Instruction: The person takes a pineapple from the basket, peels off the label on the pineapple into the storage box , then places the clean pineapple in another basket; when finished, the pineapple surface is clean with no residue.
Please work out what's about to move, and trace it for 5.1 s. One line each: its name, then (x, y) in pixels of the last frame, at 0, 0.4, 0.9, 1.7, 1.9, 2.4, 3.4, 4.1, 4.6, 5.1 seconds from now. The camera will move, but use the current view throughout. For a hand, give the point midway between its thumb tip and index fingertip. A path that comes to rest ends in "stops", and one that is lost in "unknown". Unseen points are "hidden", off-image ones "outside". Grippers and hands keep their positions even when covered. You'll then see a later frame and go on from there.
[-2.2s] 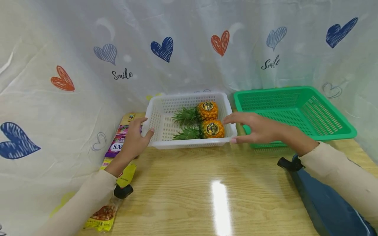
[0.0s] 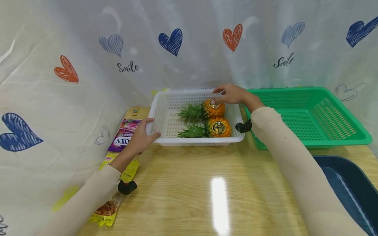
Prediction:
small orange pineapple with green crown: (209, 109) (208, 109) (207, 109) (207, 109) (206, 109) (206, 109) (209, 102) (214, 103) (214, 113) (217, 130)
round black and gold label: (215, 103) (215, 103) (215, 103) (215, 103) (215, 103) (212, 102) (216, 95) (224, 95) (226, 105) (230, 123)
right hand: (211, 97) (210, 100) (208, 105) (208, 107) (207, 106) (206, 107) (209, 98) (215, 98) (216, 110) (218, 128)

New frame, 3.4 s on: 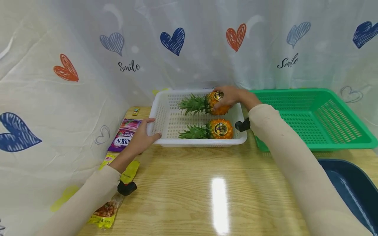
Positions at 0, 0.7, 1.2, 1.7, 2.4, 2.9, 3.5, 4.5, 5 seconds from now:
small orange pineapple with green crown: (211, 103) (216, 104) (217, 114) (219, 132) (221, 168) (222, 169) (220, 168) stops
round black and gold label: (219, 96) (226, 95) (229, 106) (233, 125) (237, 161) (237, 166) (231, 164) stops
right hand: (211, 99) (217, 99) (218, 110) (220, 129) (222, 164) (225, 168) (222, 166) stops

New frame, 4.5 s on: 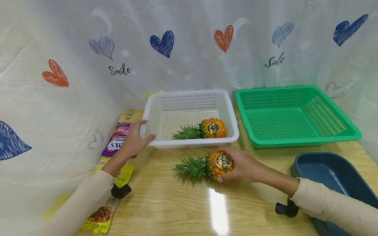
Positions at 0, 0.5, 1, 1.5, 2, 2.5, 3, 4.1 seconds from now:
left hand: (148, 127) (147, 124) (167, 133) (191, 157) (200, 166) (202, 169) stops
right hand: (216, 164) (217, 164) (217, 164) (217, 164) (216, 164) (217, 163) (224, 155) (222, 159)

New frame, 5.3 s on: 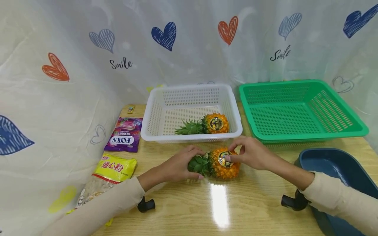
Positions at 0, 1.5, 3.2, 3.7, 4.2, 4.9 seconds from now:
round black and gold label: (226, 159) (227, 155) (291, 161) (310, 166) (313, 171) (310, 168)
right hand: (226, 156) (228, 154) (295, 158) (313, 162) (315, 167) (312, 164)

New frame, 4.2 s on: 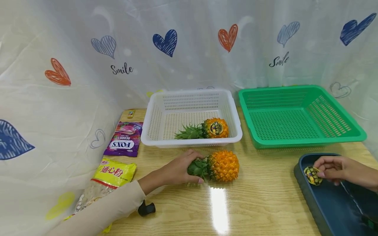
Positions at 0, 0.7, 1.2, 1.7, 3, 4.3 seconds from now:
right hand: (315, 172) (312, 169) (312, 167) (314, 166) (256, 165) (222, 159)

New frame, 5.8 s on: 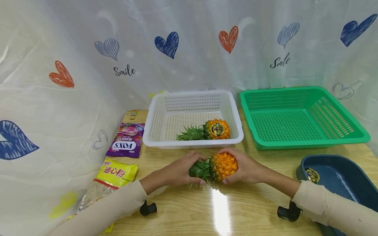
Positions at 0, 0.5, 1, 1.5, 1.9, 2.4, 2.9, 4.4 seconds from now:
small orange pineapple with green crown: (217, 168) (222, 169) (234, 170) (246, 165) (257, 157) (270, 136) (282, 122) (284, 103)
left hand: (206, 171) (204, 167) (196, 157) (187, 146) (185, 146) (181, 147) stops
right hand: (219, 168) (225, 168) (236, 168) (249, 161) (260, 152) (273, 133) (285, 119) (288, 96)

